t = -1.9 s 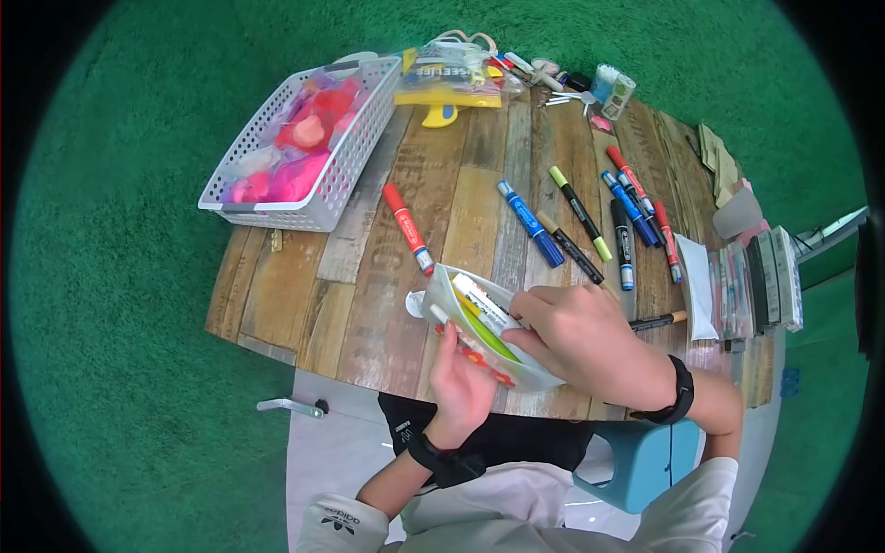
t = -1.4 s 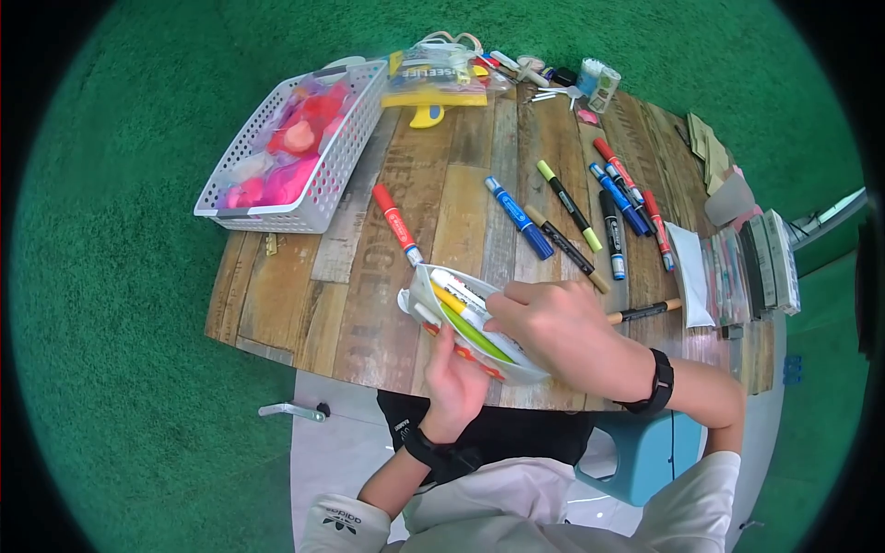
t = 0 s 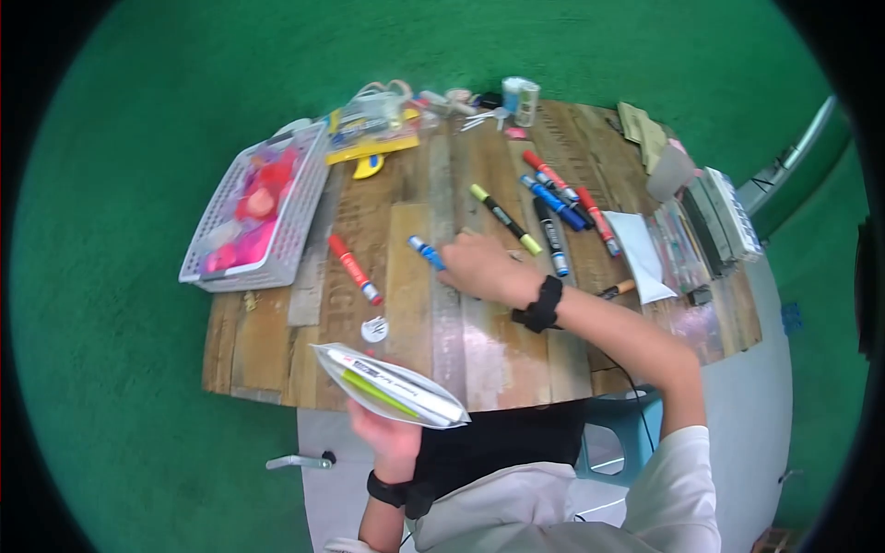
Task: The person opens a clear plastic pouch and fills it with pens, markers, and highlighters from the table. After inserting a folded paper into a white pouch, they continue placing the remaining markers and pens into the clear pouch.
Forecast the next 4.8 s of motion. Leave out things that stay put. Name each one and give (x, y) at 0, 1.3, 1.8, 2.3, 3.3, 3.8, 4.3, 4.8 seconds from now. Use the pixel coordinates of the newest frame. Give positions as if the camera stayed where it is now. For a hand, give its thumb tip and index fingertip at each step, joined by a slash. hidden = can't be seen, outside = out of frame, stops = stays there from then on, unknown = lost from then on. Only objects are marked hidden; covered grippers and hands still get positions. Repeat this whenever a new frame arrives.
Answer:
translucent flower-print pouch: (390, 387) (428, 359) (432, 356) (431, 357) (418, 363) (415, 352) (410, 345) (406, 343)
white permanent marker: (398, 386) (435, 355) (439, 352) (438, 353) (425, 359) (415, 329) stops
thick red marker: (355, 268) (355, 268) (355, 268) (355, 268) (363, 269) (416, 345) (411, 338) (413, 338)
bunch of blue and black markers: (553, 217) (553, 217) (553, 217) (511, 242) (514, 220) stops
thick red marker: (597, 221) (574, 224) (552, 234) (559, 230) stops
left hand: (343, 390)/(368, 352) (378, 351)/(401, 322) (379, 350)/(405, 320) (381, 351)/(401, 320) (368, 361)/(391, 326) (371, 355)/(392, 324) (380, 352)/(394, 322) (379, 351)/(392, 320)
right hand: (440, 279)/(455, 263) (565, 215)/(582, 212) (544, 222)/(557, 217) (480, 210)/(495, 202) (360, 277)/(380, 271) (444, 362)/(449, 342) (430, 352)/(429, 328) (457, 359)/(453, 340)

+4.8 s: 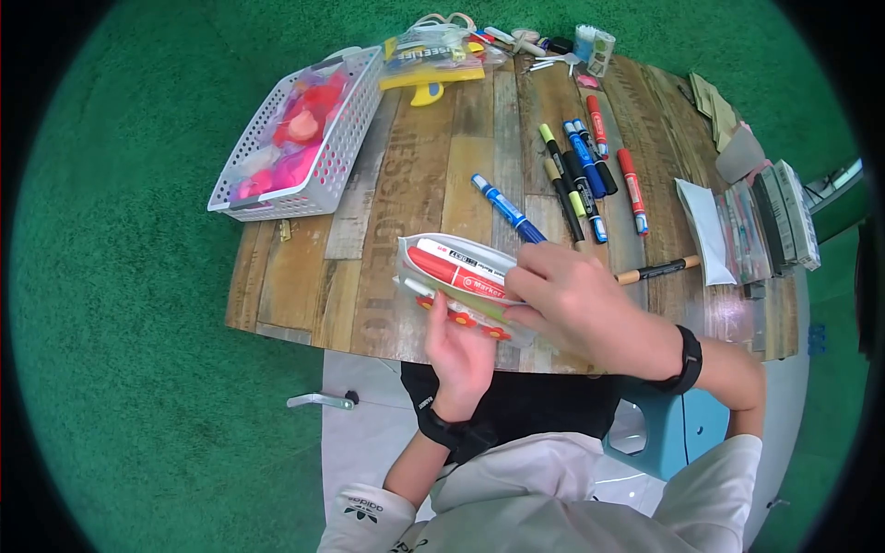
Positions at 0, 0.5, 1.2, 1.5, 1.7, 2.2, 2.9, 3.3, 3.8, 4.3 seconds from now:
translucent flower-print pouch: (463, 288) (466, 293) (463, 293) (455, 297) (476, 300) (477, 295) (484, 301) (566, 308) (708, 299) (757, 342)
white permanent marker: (481, 270) (477, 284) (478, 279) (475, 289) (483, 295) (485, 289) (501, 294) (583, 291) (741, 284) (777, 337)
thick red marker: (476, 283) (468, 303) (471, 302) (460, 310) (466, 305) (469, 297) (487, 304) (576, 301) (738, 291) (774, 340)
translucent flower-print pouch: (705, 232) (705, 232) (705, 232) (705, 232) (705, 232) (705, 232) (705, 232) (705, 232) (705, 232) (738, 244)
left hand: (432, 294)/(449, 260) (421, 307)/(444, 272) (433, 300)/(451, 265) (425, 311)/(448, 272) (419, 304)/(447, 268) (424, 292)/(457, 263) (446, 297)/(479, 270) (519, 288)/(555, 270) (654, 274)/(660, 256) (715, 240)/(703, 203)
right hand: (525, 314)/(525, 291) (525, 345)/(519, 336) (525, 320)/(520, 312) (520, 346)/(512, 334) (581, 273)/(585, 258) (590, 233)/(601, 227) (528, 339)/(548, 298) (606, 356)/(628, 318) (744, 336)/(758, 306) (768, 375)/(781, 355)

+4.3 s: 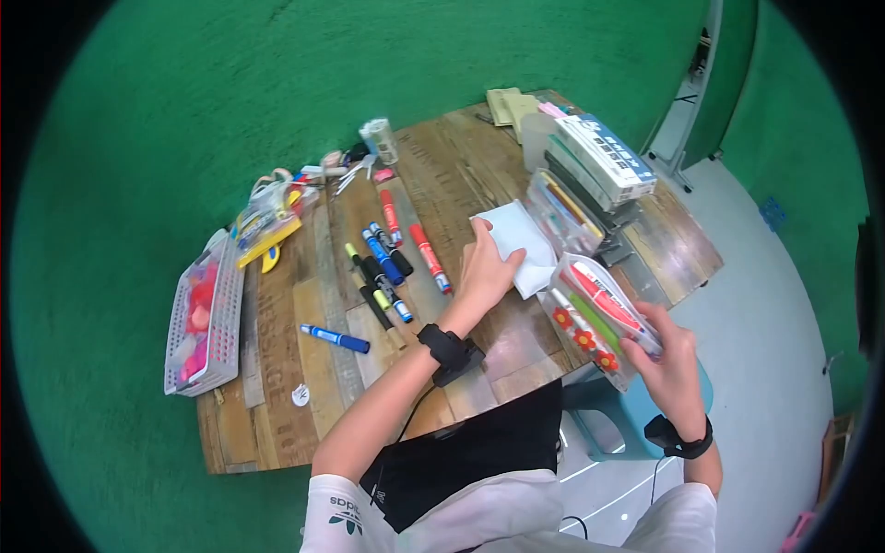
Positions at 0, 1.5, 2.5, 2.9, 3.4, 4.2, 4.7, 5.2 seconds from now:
translucent flower-print pouch: (599, 318) (529, 231) stops
thick red marker: (610, 306) (535, 215) stops
translucent flower-print pouch: (520, 246) (379, 260) (357, 391) (349, 415) (325, 403) (327, 390) (324, 383) (320, 386)
bunch of blue and black markers: (386, 264) (386, 264) (386, 264) (386, 264) (383, 264) (333, 280) (324, 363) (320, 369)
left hand: (518, 249)/(488, 227) (349, 239)/(337, 252) (322, 394)/(313, 418) (305, 408)/(327, 379) (291, 397)/(306, 381) (286, 397)/(301, 381) (284, 398)/(295, 369) (283, 400)/(291, 370)
right hand: (628, 342)/(637, 310) (460, 294)/(462, 274) (375, 379)/(377, 367) (346, 414)/(339, 401) (378, 275)/(380, 239) (325, 314)/(332, 301) (334, 396)/(326, 367) (333, 393)/(323, 364)

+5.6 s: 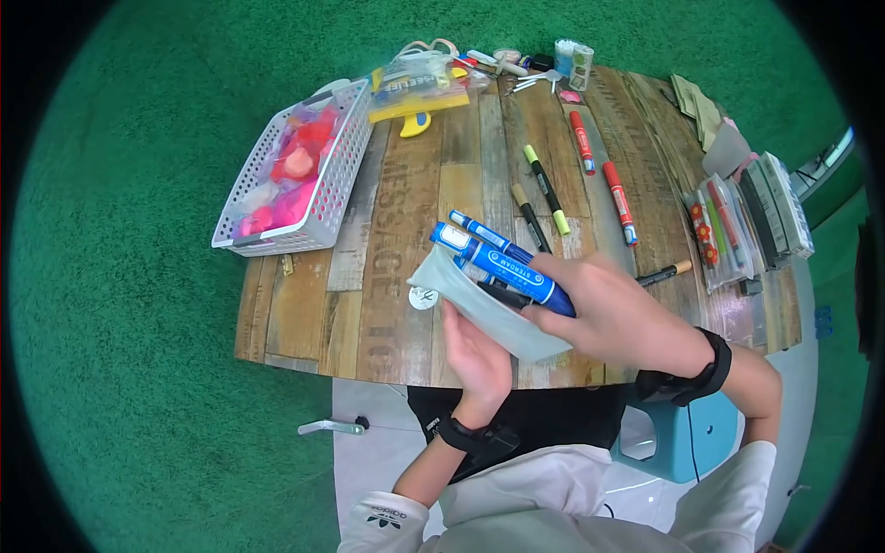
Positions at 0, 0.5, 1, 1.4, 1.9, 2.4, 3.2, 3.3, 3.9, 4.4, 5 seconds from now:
translucent flower-print pouch: (487, 311) (494, 313) (503, 305) (507, 305) (480, 303) (478, 289) (480, 301) (490, 302) (501, 295) (484, 298) (485, 319)
bunch of blue and black markers: (505, 272) (504, 267) (493, 235) (538, 178) (514, 268) (481, 321) (485, 329) (493, 312) (503, 291) (487, 304) (488, 323)
black marker with orange caps: (654, 278) (654, 278) (654, 278) (654, 278) (654, 278) (654, 278) (654, 278) (654, 278) (654, 278) (654, 278) (644, 244)
left hand: (439, 305)/(458, 271) (459, 305)/(458, 275) (476, 301)/(469, 270) (478, 301)/(475, 269) (468, 302)/(465, 273) (460, 312)/(483, 288) (463, 321)/(481, 293) (466, 316)/(478, 288) (444, 315)/(474, 274) (449, 313)/(467, 276) (441, 311)/(469, 288)
right hand: (538, 313)/(533, 285) (537, 312)/(527, 279) (520, 277)/(525, 256) (525, 238)/(509, 204) (533, 300)/(534, 266) (550, 339)/(537, 299) (541, 347)/(532, 313) (543, 343)/(535, 309) (530, 317)/(544, 299) (621, 247)/(637, 237) (642, 241)/(645, 223)

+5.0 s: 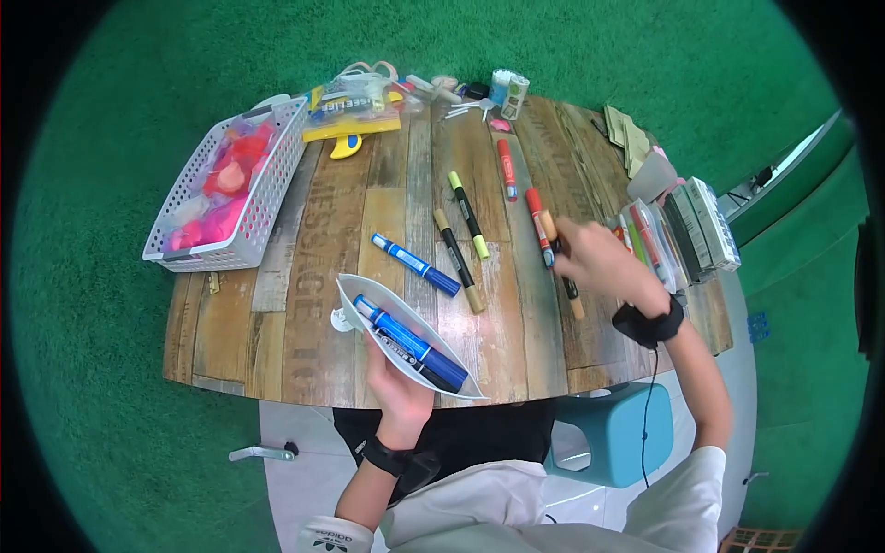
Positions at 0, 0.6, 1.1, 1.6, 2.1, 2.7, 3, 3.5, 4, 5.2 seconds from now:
translucent flower-print pouch: (407, 340) (413, 337) (421, 332) (419, 338) (420, 336) (422, 336) (425, 333) (421, 332) (406, 344) (411, 353)
bunch of blue and black markers: (409, 344) (415, 342) (425, 340) (436, 343) (427, 338) hidden hidden hidden (415, 337) hidden
thick red marker: (539, 225) (533, 238) (445, 282) (416, 320) (420, 314) hidden hidden hidden (393, 348) (414, 350)
black marker with orange caps: (563, 265) (544, 236) (478, 281) (440, 314) (436, 305) (427, 328) (429, 335) (416, 328) (408, 345) (411, 337)
black marker with lime caps: (469, 214) (469, 214) (469, 214) (469, 214) (469, 214) (469, 214) (469, 214) (473, 216) (458, 242) (406, 306)
left hand: (364, 333)/(390, 310) (369, 328)/(400, 310) (373, 332)/(399, 306) (379, 328)/(405, 297) (384, 327)/(406, 294) (380, 332)/(406, 303) (384, 332)/(403, 302) (374, 330)/(400, 303) (359, 332)/(395, 302) (357, 340)/(387, 302)
right hand: (561, 263)/(565, 246) (527, 223)/(546, 228) (459, 276)/(477, 274) (427, 317)/(448, 294) (418, 314)/(439, 289) (432, 326)/(426, 301) (422, 290)/(426, 282) (465, 213)/(482, 212) (451, 255)/(467, 248) (428, 337)/(436, 311)

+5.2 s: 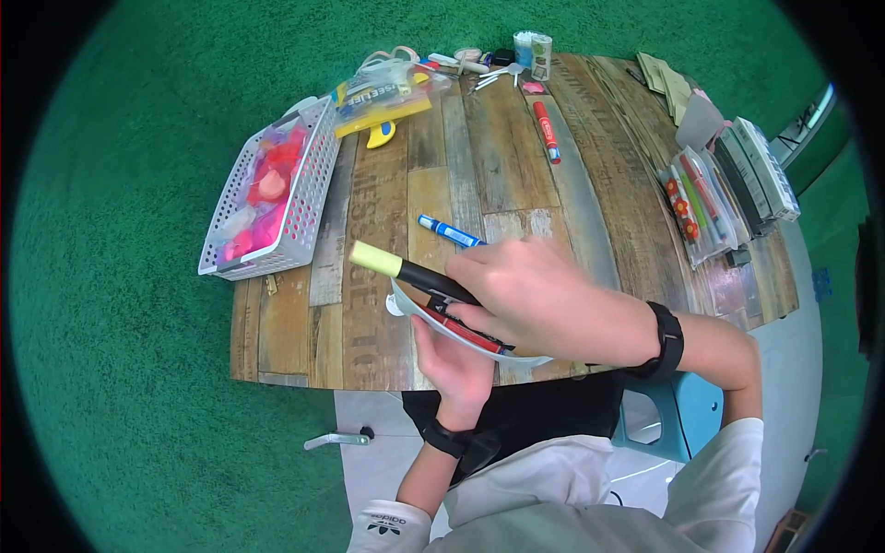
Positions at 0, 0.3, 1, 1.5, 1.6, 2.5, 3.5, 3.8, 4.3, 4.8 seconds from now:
translucent flower-print pouch: (463, 332) (459, 326) (468, 334) (465, 342) (463, 339) (470, 337) (463, 325) (464, 330) (466, 326) (462, 374)
black marker with orange caps: (456, 317) (454, 312) (471, 326) (471, 329) (471, 329) (470, 335) hidden hidden hidden hidden
black marker with lime caps: (445, 286) (453, 292) (450, 278) (468, 294) (468, 291) (532, 228) (473, 295) (472, 308) (480, 304) (479, 347)
black marker with olive caps: hidden hidden (453, 292) (464, 313) (466, 310) (511, 256) (447, 297) (450, 309) (454, 327) (457, 342)
left hand: (408, 323)/(435, 283) (405, 319)/(433, 279) (416, 321)/(445, 282) (409, 324)/(440, 286) (414, 324)/(441, 286) (415, 327)/(442, 292) (421, 321)/(454, 280) (427, 325)/(458, 286) (427, 323)/(448, 288) (450, 356)/(452, 318)
right hand: (471, 316)/(478, 288) (480, 323)/(489, 296) (470, 310)/(469, 280) (483, 327)/(476, 298) (487, 321)/(478, 293) (504, 302)/(499, 253) (489, 321)/(491, 292) (490, 332)/(490, 305) (498, 327)/(500, 303) (492, 379)/(496, 337)

